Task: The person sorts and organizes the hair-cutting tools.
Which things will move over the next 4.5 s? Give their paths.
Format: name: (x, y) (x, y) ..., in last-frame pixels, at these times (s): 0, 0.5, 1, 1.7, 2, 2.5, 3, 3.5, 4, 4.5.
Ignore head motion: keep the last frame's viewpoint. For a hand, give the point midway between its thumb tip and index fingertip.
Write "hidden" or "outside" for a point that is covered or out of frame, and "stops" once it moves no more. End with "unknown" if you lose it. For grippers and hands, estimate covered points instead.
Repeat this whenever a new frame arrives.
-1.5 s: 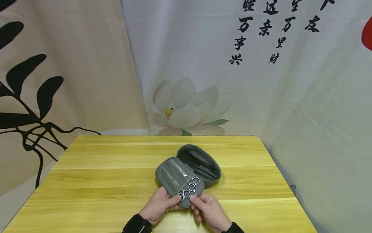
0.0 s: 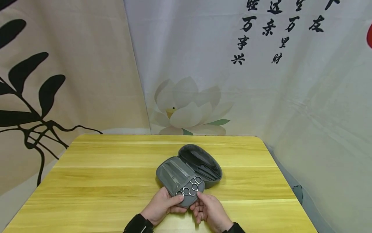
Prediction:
gray zippered tool case: (189, 173) (189, 174) (186, 172) (176, 169) (174, 168) (174, 166) (184, 172) (185, 175) stops
silver hair scissors: (177, 183) (177, 183) (173, 179) (156, 164) (155, 160) (157, 156) hidden hidden hidden hidden
silver hair scissors: (189, 176) (189, 177) (184, 174) (169, 166) (167, 164) (167, 163) hidden hidden hidden hidden
left hand: (182, 192) (183, 194) (176, 187) (154, 172) (151, 171) (151, 169) (169, 180) (180, 197) (183, 203) (171, 179)
right hand: (192, 198) (191, 199) (190, 198) (191, 197) (195, 192) (197, 186) (195, 188) (193, 191) (192, 197) (193, 197)

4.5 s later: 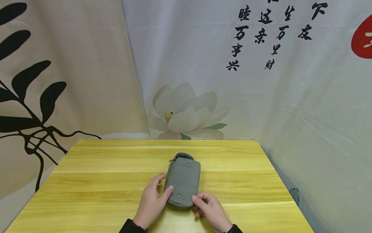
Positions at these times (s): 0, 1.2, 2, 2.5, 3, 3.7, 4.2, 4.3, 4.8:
gray zippered tool case: (183, 180) (179, 193) (179, 195) (180, 195) (180, 195) stops
right hand: (191, 200) (193, 209) (190, 200) (195, 181) (181, 169) (163, 172) (162, 179) (162, 181) (166, 180)

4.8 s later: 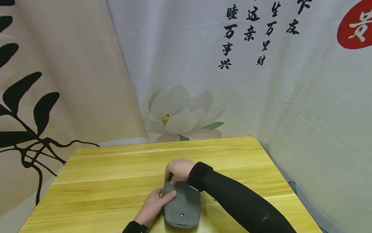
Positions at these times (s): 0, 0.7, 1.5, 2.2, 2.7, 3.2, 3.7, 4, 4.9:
left hand: (171, 190) (171, 190) (169, 184) (169, 184) (169, 184) (170, 185) (170, 185) (173, 186) (175, 175)
right hand: (166, 182) (166, 171) (163, 169) (170, 165) (174, 164) (178, 164) (178, 164) (177, 165) (180, 168)

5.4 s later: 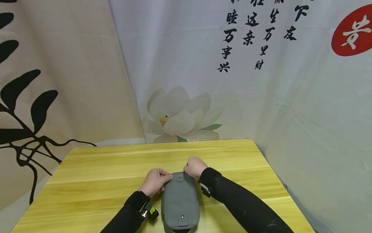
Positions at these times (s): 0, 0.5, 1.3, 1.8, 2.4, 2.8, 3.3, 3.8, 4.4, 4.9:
left hand: (170, 177) (170, 177) (170, 175) (175, 173) (184, 173) (184, 175) (181, 177) stops
right hand: (187, 169) (193, 172) (190, 175) (191, 180) (191, 179) (191, 178) (190, 175) (191, 177) (192, 181) (193, 184)

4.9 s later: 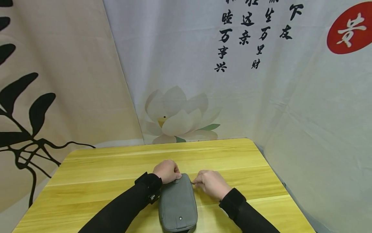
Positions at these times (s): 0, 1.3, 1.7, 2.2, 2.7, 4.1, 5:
gray zippered tool case: (178, 203) (177, 203) (178, 203) (178, 203) (178, 203) (188, 200) (179, 191)
left hand: (178, 177) (177, 176) (177, 176) (178, 176) (178, 176) (184, 199) (176, 189)
right hand: (191, 184) (193, 197) (194, 200) (195, 202) (196, 203) (201, 189) (201, 190)

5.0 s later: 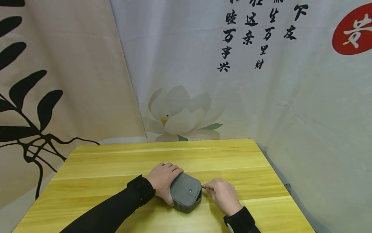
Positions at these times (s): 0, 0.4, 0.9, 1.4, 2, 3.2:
right hand: (202, 188) (202, 189) (202, 189) (199, 192) (192, 199) unknown

